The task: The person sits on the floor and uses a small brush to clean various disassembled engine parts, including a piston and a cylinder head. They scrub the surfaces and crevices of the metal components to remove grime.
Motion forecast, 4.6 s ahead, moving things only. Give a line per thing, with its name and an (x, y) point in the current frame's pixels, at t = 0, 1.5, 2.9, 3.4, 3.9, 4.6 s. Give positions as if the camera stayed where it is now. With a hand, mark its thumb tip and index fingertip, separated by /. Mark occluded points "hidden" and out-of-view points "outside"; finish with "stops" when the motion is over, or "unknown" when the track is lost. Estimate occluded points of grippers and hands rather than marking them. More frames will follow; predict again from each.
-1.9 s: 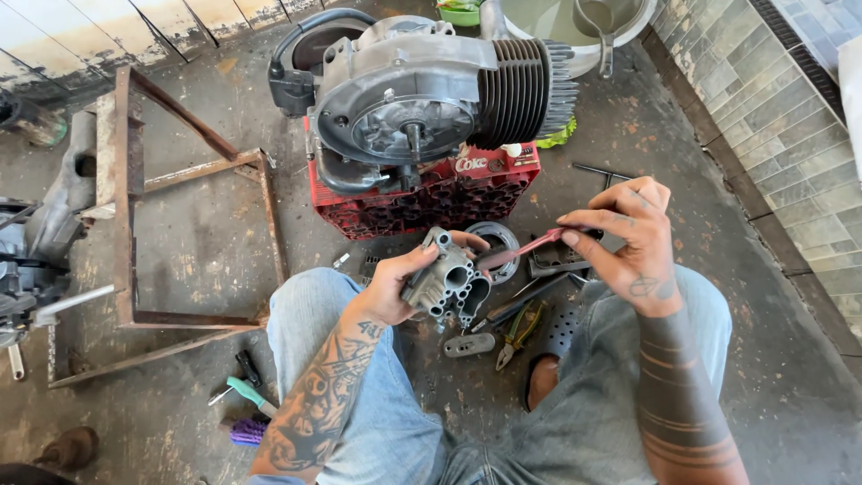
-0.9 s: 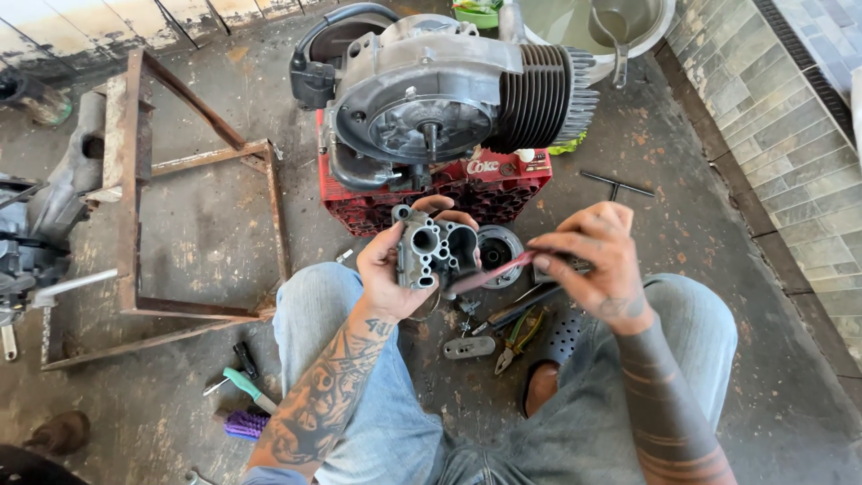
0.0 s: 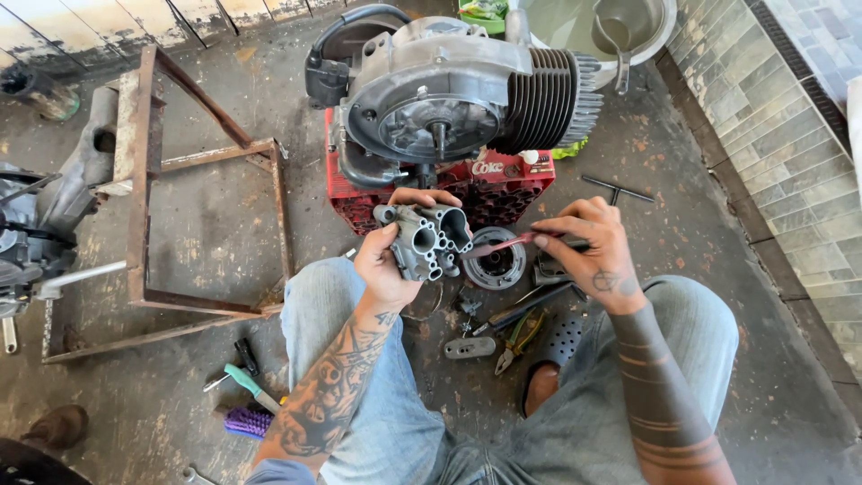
grey metal carburetor body: (427, 240) (426, 232) (449, 243) (452, 250) (458, 252) (464, 260)
small red-handled brush: (512, 242) (528, 236) (505, 251) (525, 238) (494, 268) (521, 235)
left hand: (392, 235)/(434, 209) (389, 217)/(427, 200) (419, 218)/(455, 208) (425, 220)/(464, 214) (430, 225)/(471, 219) (440, 233)/(478, 227)
right hand: (534, 244)/(532, 231) (545, 234)/(548, 224) (525, 249)/(524, 238) (542, 242)/(542, 228) (518, 261)/(519, 248) (542, 239)/(541, 226)

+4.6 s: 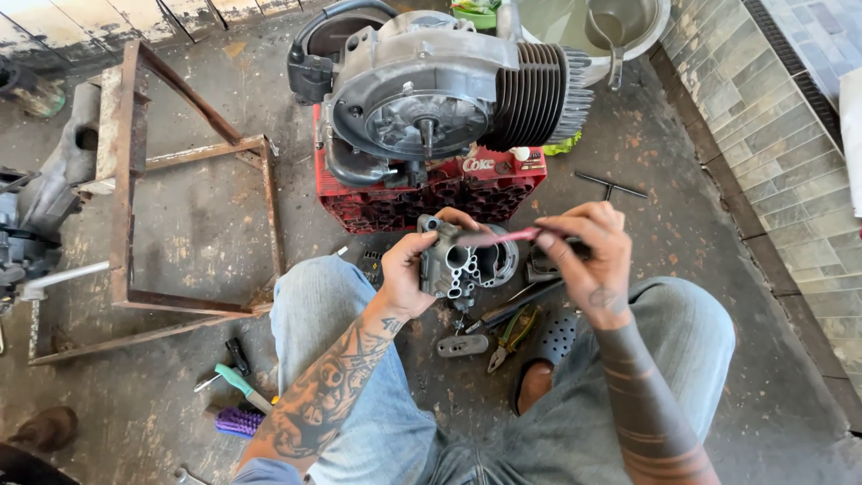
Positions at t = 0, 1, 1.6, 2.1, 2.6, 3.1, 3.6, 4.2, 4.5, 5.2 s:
grey metal carburetor body: (455, 261) (433, 249) (441, 253) (439, 250) (436, 244) (443, 252) (411, 234) (442, 251) (450, 257) (462, 269)
small red-handled brush: (512, 236) (510, 244) (530, 266) (519, 269) (512, 276) (518, 269) (584, 224) (530, 235) (506, 271) (513, 262)
left hand: (431, 234)/(469, 228) (414, 230)/(445, 216) (451, 263)/(456, 228) (442, 253)/(451, 224) (437, 243)/(445, 217) (444, 248)/(454, 224) (376, 214)/(415, 199) (432, 231)/(457, 221) (425, 228)/(463, 225) (442, 233)/(481, 238)
right hand: (532, 239)/(532, 226) (532, 244)/(535, 233) (541, 276)/(553, 262) (535, 270)/(536, 269) (531, 280)/(532, 287) (533, 273)/(535, 271) (596, 233)/(595, 238) (544, 234)/(559, 233) (528, 255)/(539, 245) (526, 263)/(544, 250)

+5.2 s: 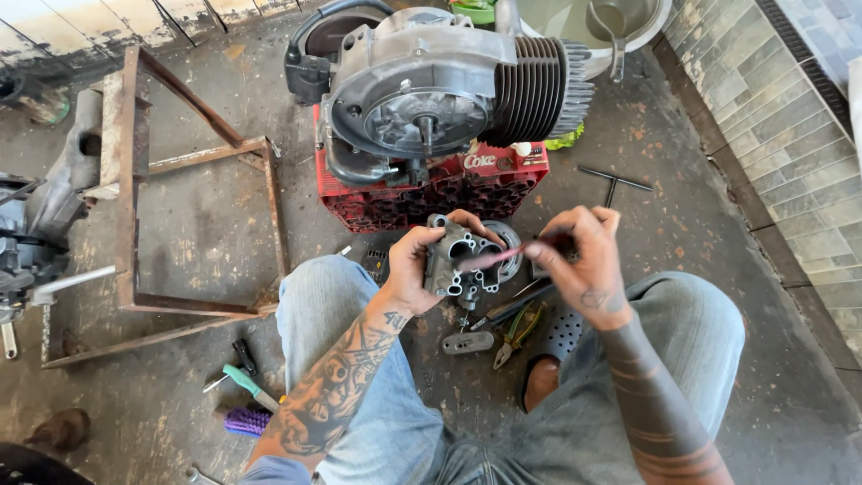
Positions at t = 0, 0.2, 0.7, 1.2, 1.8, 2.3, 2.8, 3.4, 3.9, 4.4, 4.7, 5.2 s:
grey metal carburetor body: (459, 263) (461, 262) (460, 268) (464, 273) (457, 274) (467, 294) (475, 315) (470, 315) (471, 312) (475, 312) (475, 307) (476, 305)
small red-handled brush: (510, 253) (492, 274) (508, 257) (498, 272) (521, 255) (527, 271) (529, 273) (518, 284) (526, 271) (515, 279) (507, 279) (509, 268)
left hand: (437, 227)/(477, 230) (439, 229)/(478, 233) (441, 235)/(476, 237) (448, 241)/(481, 239) (441, 234)/(480, 238) (467, 263)/(494, 262) (478, 266)/(503, 291) (476, 267)/(496, 299) (472, 258)/(501, 305) (471, 255)/(499, 294) (470, 248)/(503, 289) (460, 245)/(505, 284)
right hand: (524, 253)/(541, 240) (510, 266)/(532, 250) (517, 261)/(540, 246) (517, 264)/(543, 249) (542, 248)/(563, 239) (546, 263)/(569, 247) (545, 270)/(558, 256) (531, 275)/(551, 259) (539, 265)/(559, 251) (530, 270)/(551, 257) (522, 271)/(544, 255) (532, 256)/(554, 242)

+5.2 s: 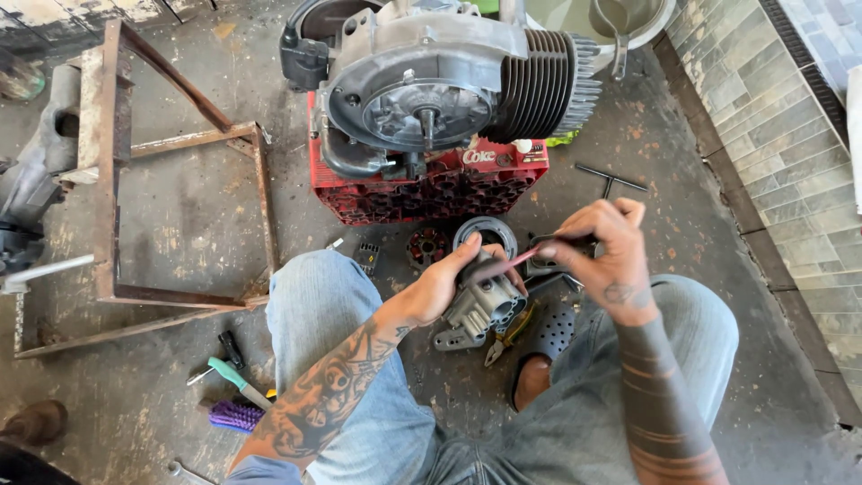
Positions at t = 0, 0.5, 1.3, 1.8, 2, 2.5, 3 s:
small red-handled brush: (519, 259) (533, 258) (538, 255) (533, 256) (542, 256) (543, 272) (530, 259)
left hand: (472, 234)/(516, 276) (475, 236)/(511, 284) (485, 244)/(512, 278) (482, 241)/(512, 273) (476, 244)/(506, 272) (472, 242)/(505, 269) (459, 237)/(520, 232)
right hand: (543, 247)/(567, 234) (551, 252)/(574, 238) (555, 252)/(577, 235) (556, 252)/(577, 241) (561, 254)/(581, 243) (561, 257)/(576, 248) (545, 254)/(557, 244)

